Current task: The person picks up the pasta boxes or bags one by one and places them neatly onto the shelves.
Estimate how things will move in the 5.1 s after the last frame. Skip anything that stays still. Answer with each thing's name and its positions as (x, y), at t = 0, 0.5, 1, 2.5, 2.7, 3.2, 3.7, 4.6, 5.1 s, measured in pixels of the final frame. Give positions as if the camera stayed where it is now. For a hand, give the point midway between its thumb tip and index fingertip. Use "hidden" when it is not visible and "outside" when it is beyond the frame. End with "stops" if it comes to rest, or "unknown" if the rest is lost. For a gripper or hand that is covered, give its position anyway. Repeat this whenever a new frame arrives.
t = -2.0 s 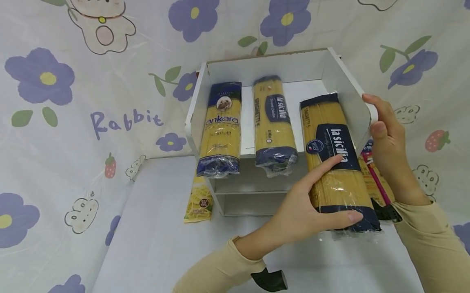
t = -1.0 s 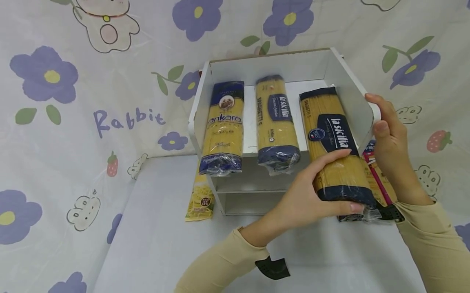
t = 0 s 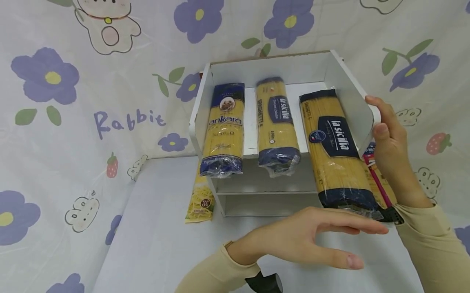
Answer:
wide La Sicilia spaghetti pack with navy ends: (335, 146) (332, 140) (325, 121) stops
left hand: (360, 235) (359, 219) (351, 184) (241, 219) (182, 187) (175, 162) (207, 185) (214, 184) (214, 186)

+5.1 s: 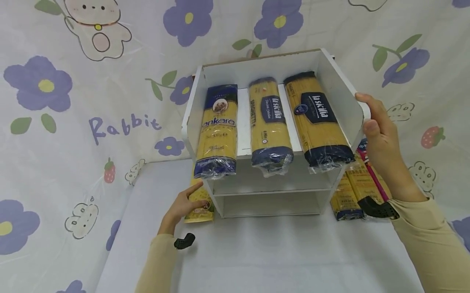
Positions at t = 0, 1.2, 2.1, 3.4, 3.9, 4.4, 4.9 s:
yellow 100% durum pasta bag: (199, 191) (182, 168) (155, 131) (183, 125) hidden (260, 181) (261, 195)
left hand: (212, 187) (197, 175) (174, 158) (184, 180) (202, 194) (213, 203) (220, 210)

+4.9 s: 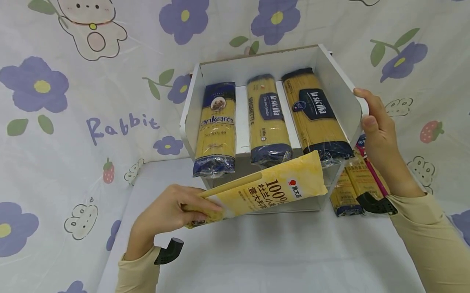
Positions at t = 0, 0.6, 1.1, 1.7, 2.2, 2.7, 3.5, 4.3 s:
yellow 100% durum pasta bag: (257, 193) (258, 204) (258, 197) (249, 187) (231, 185) (227, 185) (232, 188) (232, 187)
left hand: (219, 208) (230, 213) (237, 211) (236, 207) (230, 201) (230, 196) (234, 198) (237, 207)

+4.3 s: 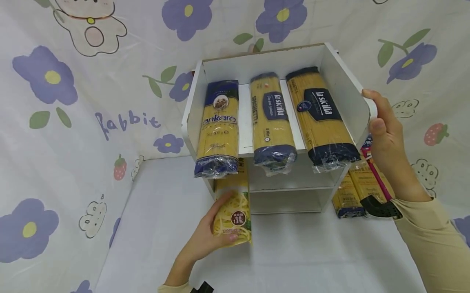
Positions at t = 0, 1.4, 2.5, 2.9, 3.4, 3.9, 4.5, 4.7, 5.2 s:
left hand: (238, 208) (239, 232) (249, 214) (248, 212) (220, 217) (184, 131) (196, 129) stops
right hand: (357, 109) (359, 110) (356, 107) (356, 107) (357, 108) (358, 108) (369, 117) (356, 140) (336, 174)

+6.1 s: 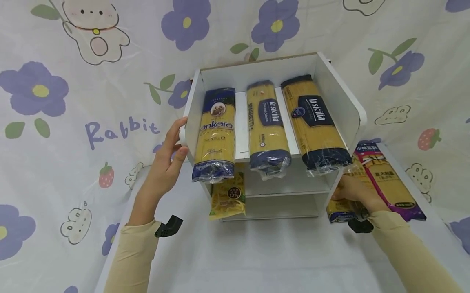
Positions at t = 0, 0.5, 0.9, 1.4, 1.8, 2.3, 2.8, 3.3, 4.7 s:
blue and yellow Moli Pasta spaghetti pack: (340, 194) (341, 191) (345, 188) (349, 189) (348, 186) (378, 137) (410, 115) (381, 133) (270, 216)
right hand: (325, 184) (326, 181) (331, 178) (335, 180) (334, 180) (362, 156) (383, 148) (368, 179) (287, 226)

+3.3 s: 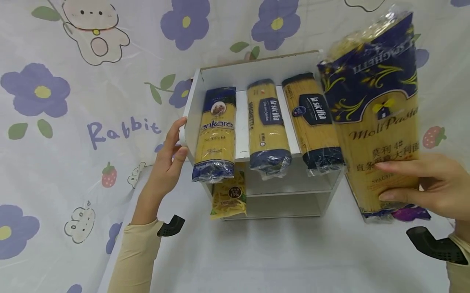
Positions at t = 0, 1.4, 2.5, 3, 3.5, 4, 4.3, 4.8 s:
blue and yellow Moli Pasta spaghetti pack: (378, 134) (268, 217) (273, 198) (273, 196) (274, 193) (272, 193) (272, 193) (272, 189)
right hand: (369, 178) (288, 226) (270, 207) (269, 204) (270, 197) (273, 218) (271, 217) (269, 212)

